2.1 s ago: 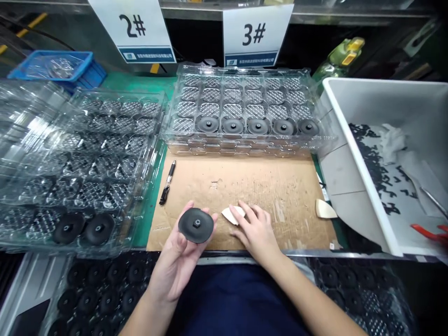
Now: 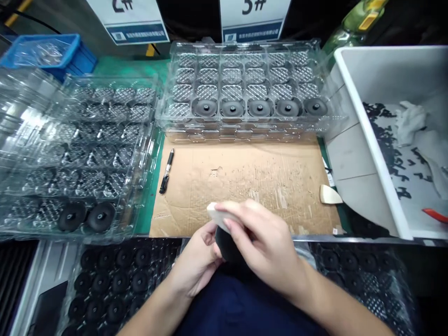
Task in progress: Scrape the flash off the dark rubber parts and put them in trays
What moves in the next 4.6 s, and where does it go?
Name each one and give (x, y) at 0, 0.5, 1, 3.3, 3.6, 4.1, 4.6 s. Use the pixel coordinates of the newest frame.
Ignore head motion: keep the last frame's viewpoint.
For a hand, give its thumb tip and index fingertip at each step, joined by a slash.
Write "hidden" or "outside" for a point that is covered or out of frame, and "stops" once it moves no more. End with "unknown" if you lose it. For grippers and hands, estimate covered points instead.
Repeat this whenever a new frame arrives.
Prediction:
dark round rubber part: (228, 245) hidden hidden (235, 258) (244, 250) (260, 252) (268, 265)
white fan-shaped sponge wedge: (220, 216) (209, 249) (233, 215) (259, 210) (258, 231) (281, 229) (266, 271)
right hand: (232, 233)/(214, 216) (237, 262)/(210, 255) (253, 233)/(230, 227) (272, 222)/(253, 208) (261, 228)/(251, 217) (286, 232)/(261, 223) (305, 270)/(269, 264)

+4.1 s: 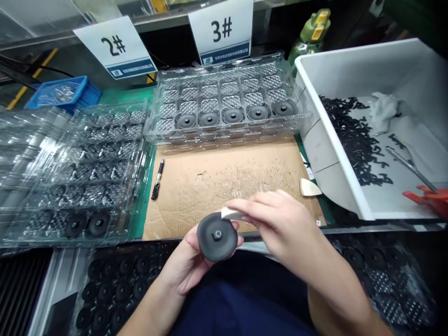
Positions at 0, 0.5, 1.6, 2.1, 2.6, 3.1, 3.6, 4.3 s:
dark round rubber part: (217, 236) (219, 245) (179, 233) (191, 239) (186, 233) (197, 224) (194, 244) (214, 242)
white fan-shaped sponge wedge: (232, 214) (190, 237) (172, 255) (181, 213) (235, 198) stops
left hand: (206, 230)/(228, 220) (215, 232)/(229, 218) (169, 247)/(190, 204) (168, 244)/(202, 220) (158, 228)/(200, 211) (210, 249)/(179, 202) (203, 278)/(190, 199) (219, 275)/(217, 203)
right hand: (238, 217)/(216, 210) (231, 239)/(199, 235) (198, 263)/(176, 247) (200, 218)/(178, 210) (239, 205)/(235, 188) (238, 215)/(231, 204) (210, 253)/(201, 240) (232, 244)/(233, 241)

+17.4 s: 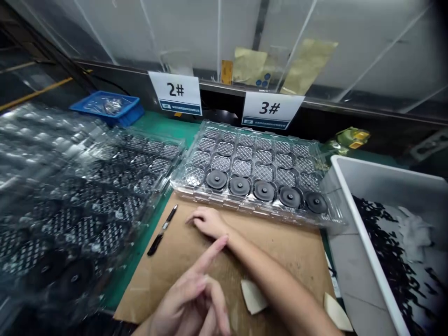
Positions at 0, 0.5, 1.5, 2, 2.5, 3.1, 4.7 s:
white fan-shaped sponge wedge: (253, 297) (253, 297) (253, 297) (253, 297) (253, 297) (243, 306) outside
left hand: (208, 271)/(221, 236) outside (203, 307)/(209, 287) outside outside/(255, 327) outside/(199, 305) unknown
right hand: (188, 221)/(187, 223) outside outside outside outside (243, 318)/(235, 300) outside

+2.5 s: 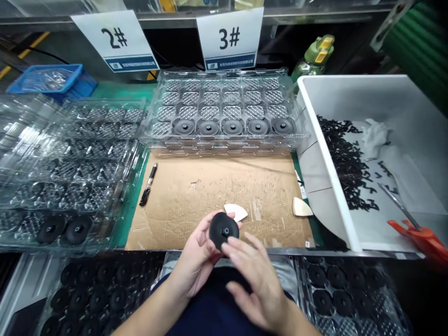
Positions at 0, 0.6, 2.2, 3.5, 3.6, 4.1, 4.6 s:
dark round rubber part: (224, 231) (137, 242) hidden hidden hidden hidden hidden
white fan-shaped sponge wedge: (237, 212) (224, 217) (169, 270) (154, 274) (205, 222) (185, 249) (200, 242)
left hand: (215, 240)/(223, 215) (164, 234)/(179, 216) unknown
right hand: (235, 282)/(239, 249) (221, 221)/(214, 213) (209, 273)/(182, 263) (189, 276)/(162, 272) (213, 237)/(198, 224) (211, 268)/(191, 250) (200, 251)/(181, 233)

